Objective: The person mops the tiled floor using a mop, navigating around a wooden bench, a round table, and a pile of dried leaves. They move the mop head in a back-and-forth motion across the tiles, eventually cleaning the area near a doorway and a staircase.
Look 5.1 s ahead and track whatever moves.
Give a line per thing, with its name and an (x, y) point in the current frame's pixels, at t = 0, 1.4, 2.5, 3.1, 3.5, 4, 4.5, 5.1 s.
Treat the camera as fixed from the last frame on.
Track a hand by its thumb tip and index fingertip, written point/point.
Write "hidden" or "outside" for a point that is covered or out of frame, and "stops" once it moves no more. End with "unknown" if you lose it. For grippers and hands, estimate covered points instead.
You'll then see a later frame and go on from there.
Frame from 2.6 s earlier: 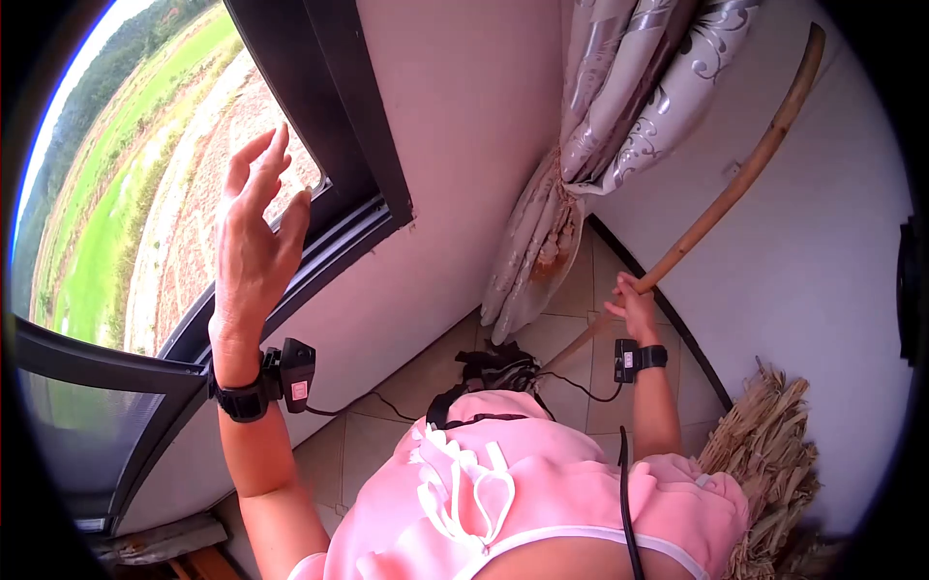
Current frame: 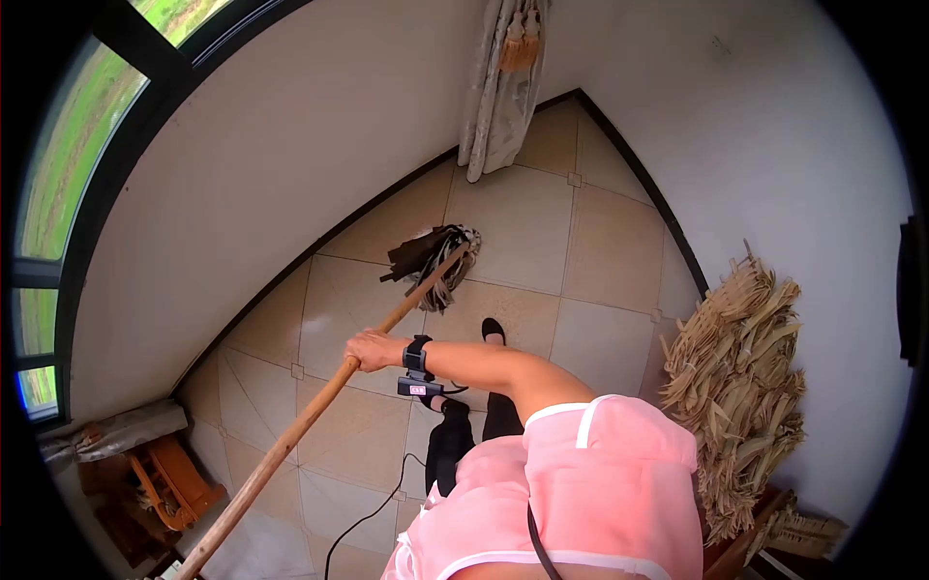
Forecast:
wooden-handled rag mop: hidden (692, 226) (568, 145) (574, 264) (570, 348) (559, 443) (698, 322) (739, 234)

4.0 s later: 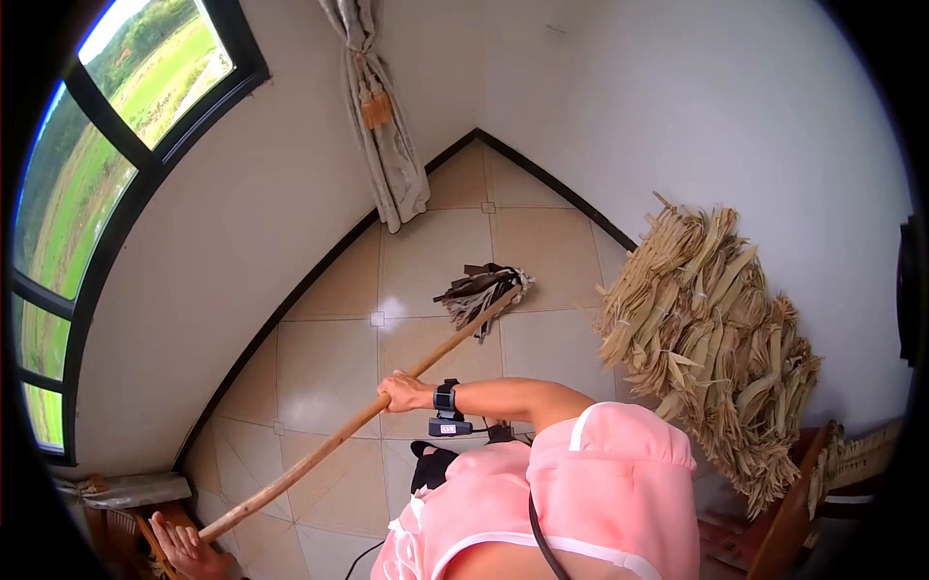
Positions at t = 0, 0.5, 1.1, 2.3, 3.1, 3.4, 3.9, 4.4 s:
wooden-handled rag mop: (411, 376) (499, 228) (537, 150) (450, 57) (480, 6) (484, 10) (488, 16) (490, 15)
left hand: (157, 527)/(154, 509) (169, 243)/(181, 230) (393, 5)/(403, 21) outside outside unknown
right hand: (382, 411)/(386, 401) (469, 252)/(476, 247) (541, 202)/(539, 204) (424, 112)/(425, 114) (484, 80)/(485, 90) unknown

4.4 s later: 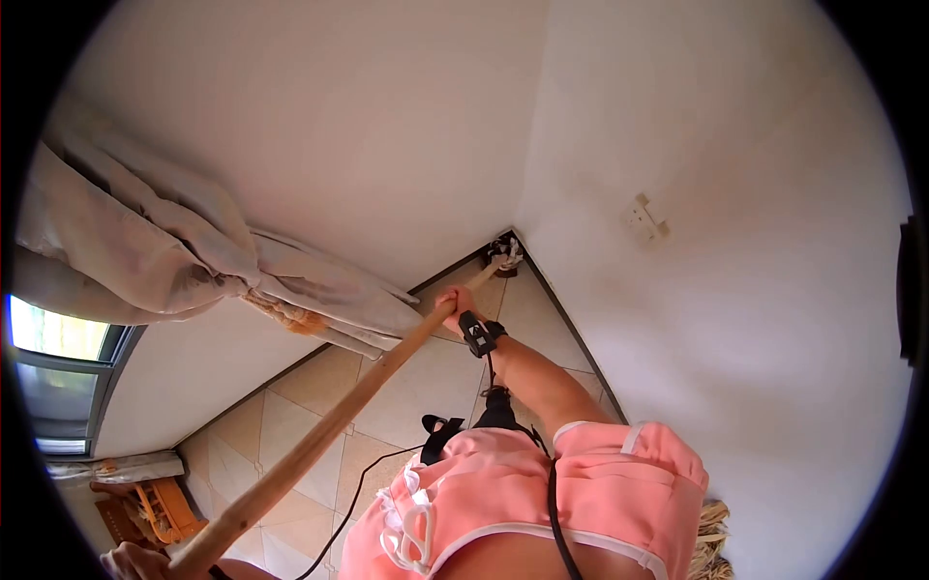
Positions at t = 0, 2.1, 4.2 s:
wooden-handled rag mop: (443, 310) (481, 319) (574, 416)
right hand: (450, 290)/(458, 295) (465, 283)/(475, 293) (535, 389)/(536, 396)

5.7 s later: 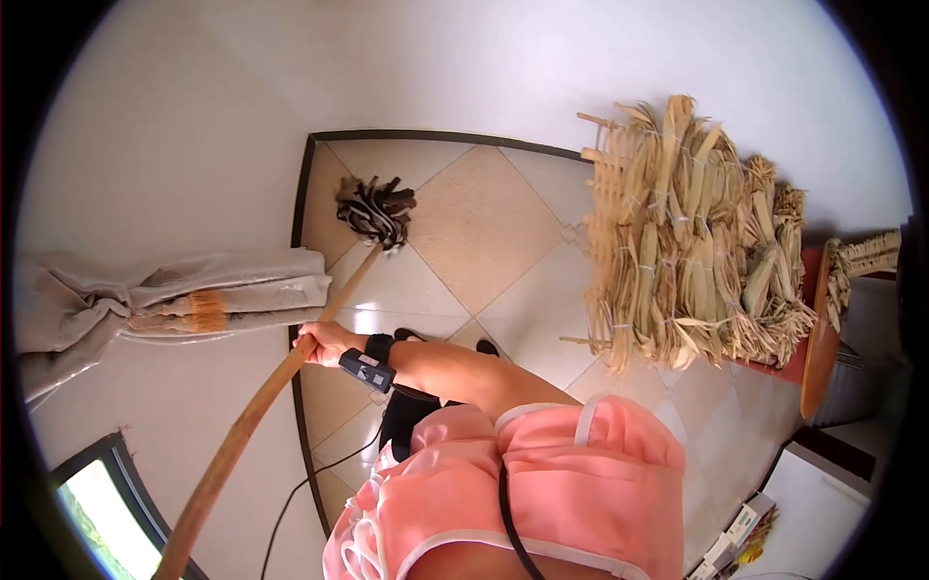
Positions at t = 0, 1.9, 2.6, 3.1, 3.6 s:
wooden-handled rag mop: hidden (491, 566) (545, 547) hidden hidden

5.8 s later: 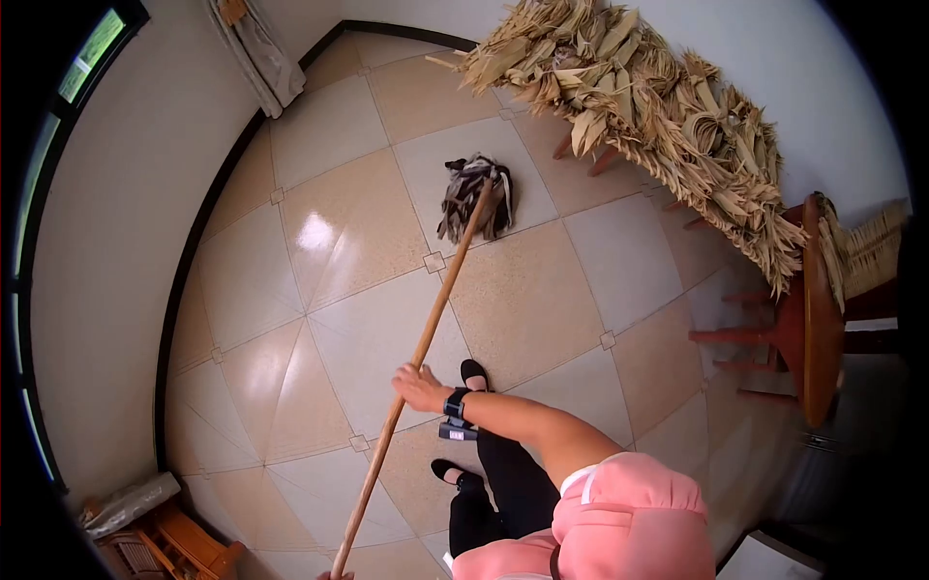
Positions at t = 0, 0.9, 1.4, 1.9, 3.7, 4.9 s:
wooden-handled rag mop: hidden (449, 293) (436, 283) (421, 272) hidden (551, 425)

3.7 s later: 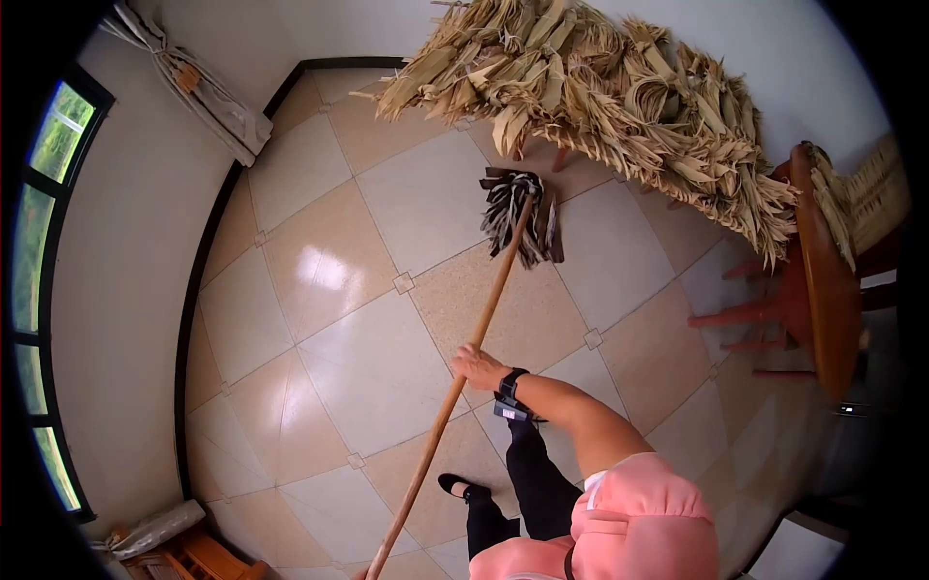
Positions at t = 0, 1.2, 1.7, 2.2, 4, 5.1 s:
wooden-handled rag mop: hidden (487, 438) (529, 409) (571, 377) (646, 412) (669, 440)

